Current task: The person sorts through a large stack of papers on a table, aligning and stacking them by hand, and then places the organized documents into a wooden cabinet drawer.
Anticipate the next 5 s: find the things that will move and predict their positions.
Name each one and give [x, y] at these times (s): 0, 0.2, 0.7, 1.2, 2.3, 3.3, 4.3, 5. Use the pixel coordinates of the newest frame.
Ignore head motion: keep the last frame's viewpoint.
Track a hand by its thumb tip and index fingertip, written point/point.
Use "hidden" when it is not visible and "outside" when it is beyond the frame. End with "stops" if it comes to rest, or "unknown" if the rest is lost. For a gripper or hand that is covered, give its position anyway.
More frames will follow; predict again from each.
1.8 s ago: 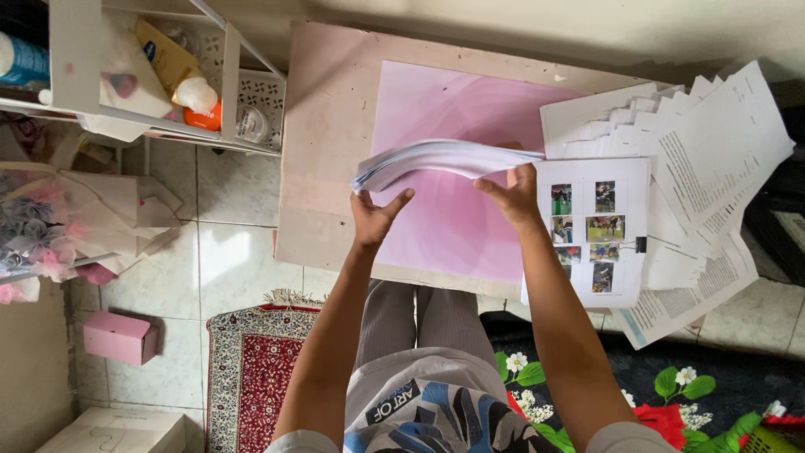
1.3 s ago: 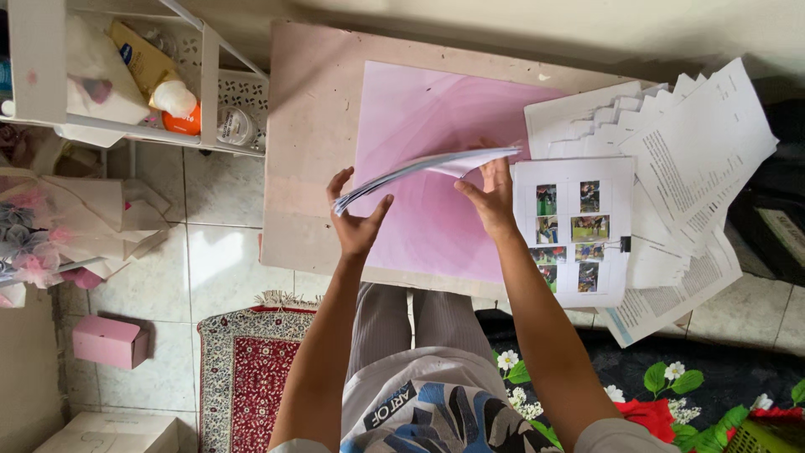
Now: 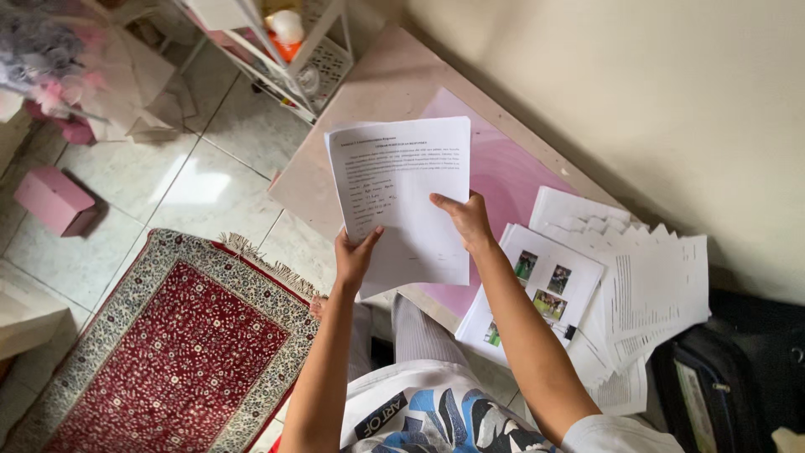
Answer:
stack of printed forms with handwriting: [405, 201] [310, 236] outside outside outside outside outside hidden
left hand: [381, 228]/[377, 220] [319, 266]/[317, 260] [98, 441]/[88, 430] outside outside outside outside [105, 431]/[125, 380]
right hand: [432, 197]/[434, 188] [373, 234]/[373, 225] [141, 354]/[136, 351] outside outside outside outside outside

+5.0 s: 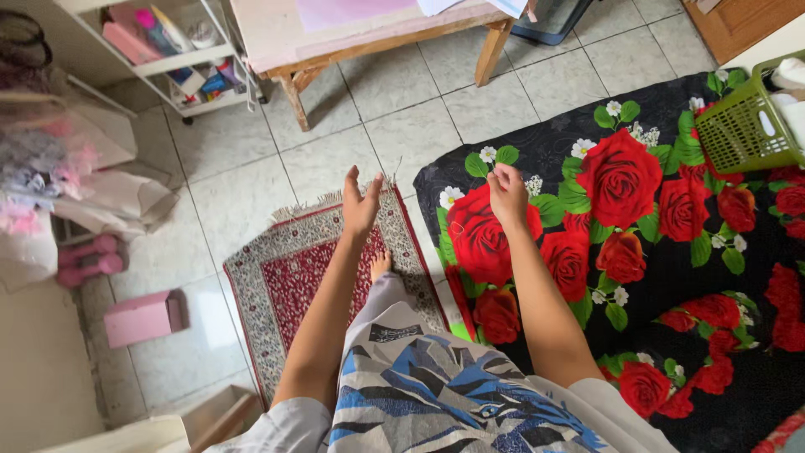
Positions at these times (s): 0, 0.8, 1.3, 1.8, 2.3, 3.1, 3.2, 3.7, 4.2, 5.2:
left hand: [379, 177]/[353, 167] [414, 8]/[394, 17] outside/[400, 9] [421, 11]/[407, 24] outside/[421, 6] outside outside outside outside outside
right hand: [490, 175]/[497, 168] [507, 17]/[506, 23] outside outside outside outside outside outside outside outside

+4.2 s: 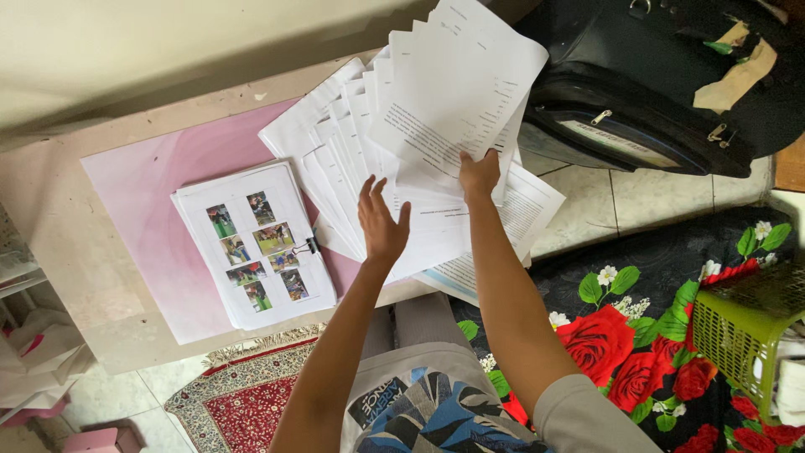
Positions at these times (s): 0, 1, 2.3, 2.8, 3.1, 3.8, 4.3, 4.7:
thin bunch of printed letters: [459, 94] [399, 137] [320, 213] [214, 303] [206, 277] [252, 279] [248, 257] [248, 257]
thick bunch of printed letters: [421, 208] [421, 208] [421, 208] [421, 208] [421, 208] [421, 208] [405, 177] [399, 166]
left hand: [407, 205]/[382, 180] [329, 219]/[326, 215] [300, 258]/[299, 252] [214, 304]/[203, 281] [220, 296]/[184, 272] [228, 290]/[220, 284] [281, 266]/[251, 254] [354, 236]/[329, 216]
right hand: [463, 151]/[479, 150] [482, 150]/[490, 162] [369, 209]/[374, 192] [271, 282]/[265, 262] [261, 266]/[262, 254] [312, 249]/[320, 244] [451, 192]/[476, 190] [464, 189]/[464, 182]

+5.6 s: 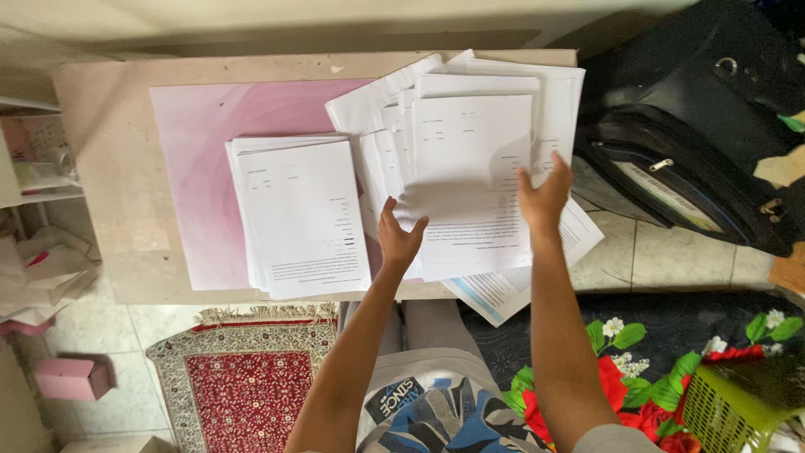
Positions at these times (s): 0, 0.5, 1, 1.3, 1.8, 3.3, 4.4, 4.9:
thick bunch of printed letters: [470, 179] [473, 172] [475, 168] [474, 171] [471, 171] [480, 164] [273, 223] [271, 300]
left hand: [425, 222]/[390, 200] [427, 218]/[387, 200] [416, 210]/[380, 199] [412, 209]/[391, 203] [415, 215]/[387, 200] [416, 193]/[408, 186] [244, 290]/[231, 278] [232, 307]/[210, 272]
right hand: [518, 168]/[556, 151] [519, 162]/[544, 157] [512, 183]/[534, 181] [513, 185]/[534, 181] [512, 186]/[519, 171] [505, 215]/[505, 205] [355, 281]/[359, 268] [302, 298]/[297, 284]

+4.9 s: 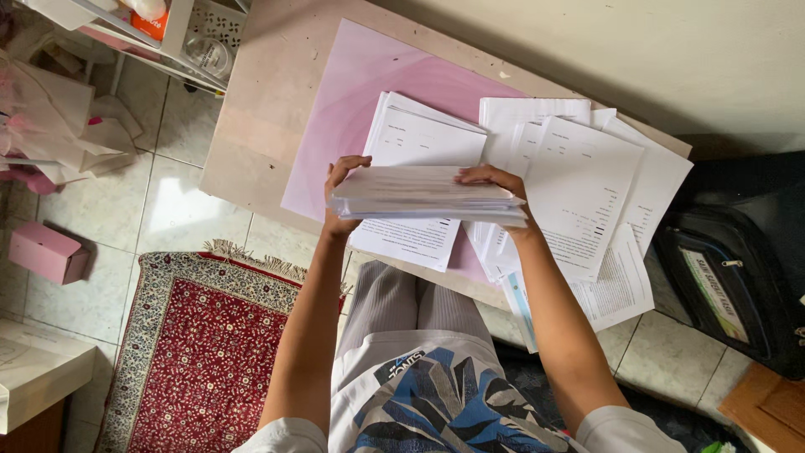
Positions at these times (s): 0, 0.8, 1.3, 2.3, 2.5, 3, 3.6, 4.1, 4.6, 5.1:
thick bunch of printed letters: [428, 195] [438, 156] [452, 140] [433, 173] [423, 207] [414, 180] stops
medium bunch of printed letters: [576, 195] [576, 195] [576, 195] [576, 195] [576, 195] [576, 195] [598, 153] [595, 159] [623, 148] [553, 124]
left hand: [383, 196]/[368, 162] [410, 186]/[383, 149] [415, 147]/[386, 106] [404, 151]/[374, 143] [392, 183]/[377, 180] [409, 198]/[396, 175] [526, 188]/[509, 158] [532, 169]/[512, 163] [551, 167]/[544, 153] [474, 161]/[454, 137]
right hand: [469, 194]/[465, 183] [466, 172]/[482, 158] [479, 155]/[498, 131] [459, 162]/[470, 155] [449, 191]/[462, 189] [535, 204]/[550, 203] [604, 171]/[614, 180] [598, 174]/[602, 174] [612, 169]/[605, 168] [561, 165]/[563, 156]

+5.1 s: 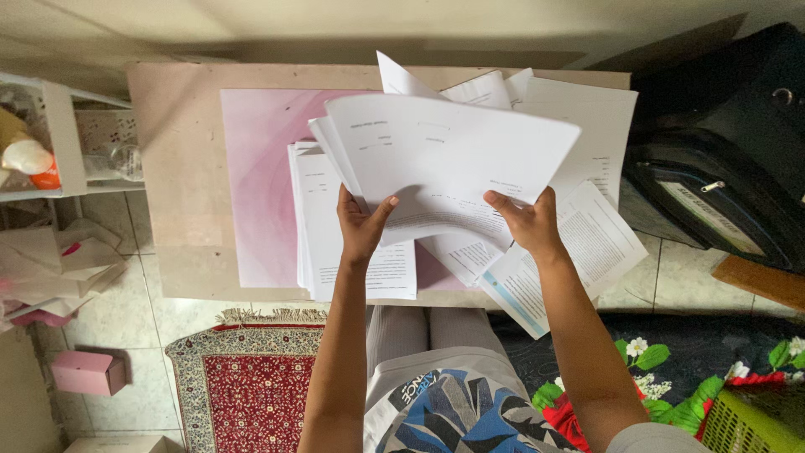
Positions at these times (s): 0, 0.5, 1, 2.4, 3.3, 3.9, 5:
medium bunch of printed letters: [443, 164] [187, 322] [236, 263] [288, 243] [262, 239] [262, 239] hidden
bunch of mostly blank sheets: [478, 94] [478, 94] [478, 94] [478, 94] [383, 192] [367, 202] [283, 226]
left hand: [395, 199]/[370, 175] [229, 249]/[211, 220] [254, 255]/[226, 221] [270, 243]/[245, 228] [382, 270]/[363, 233] [295, 212]/[315, 198] [298, 225]/[266, 211]
right hand: [486, 195]/[491, 182] [286, 308]/[279, 289] [300, 264]/[313, 242] [356, 234]/[375, 240] [445, 203]/[463, 198] [423, 229]/[427, 222] [344, 229]/[377, 223]

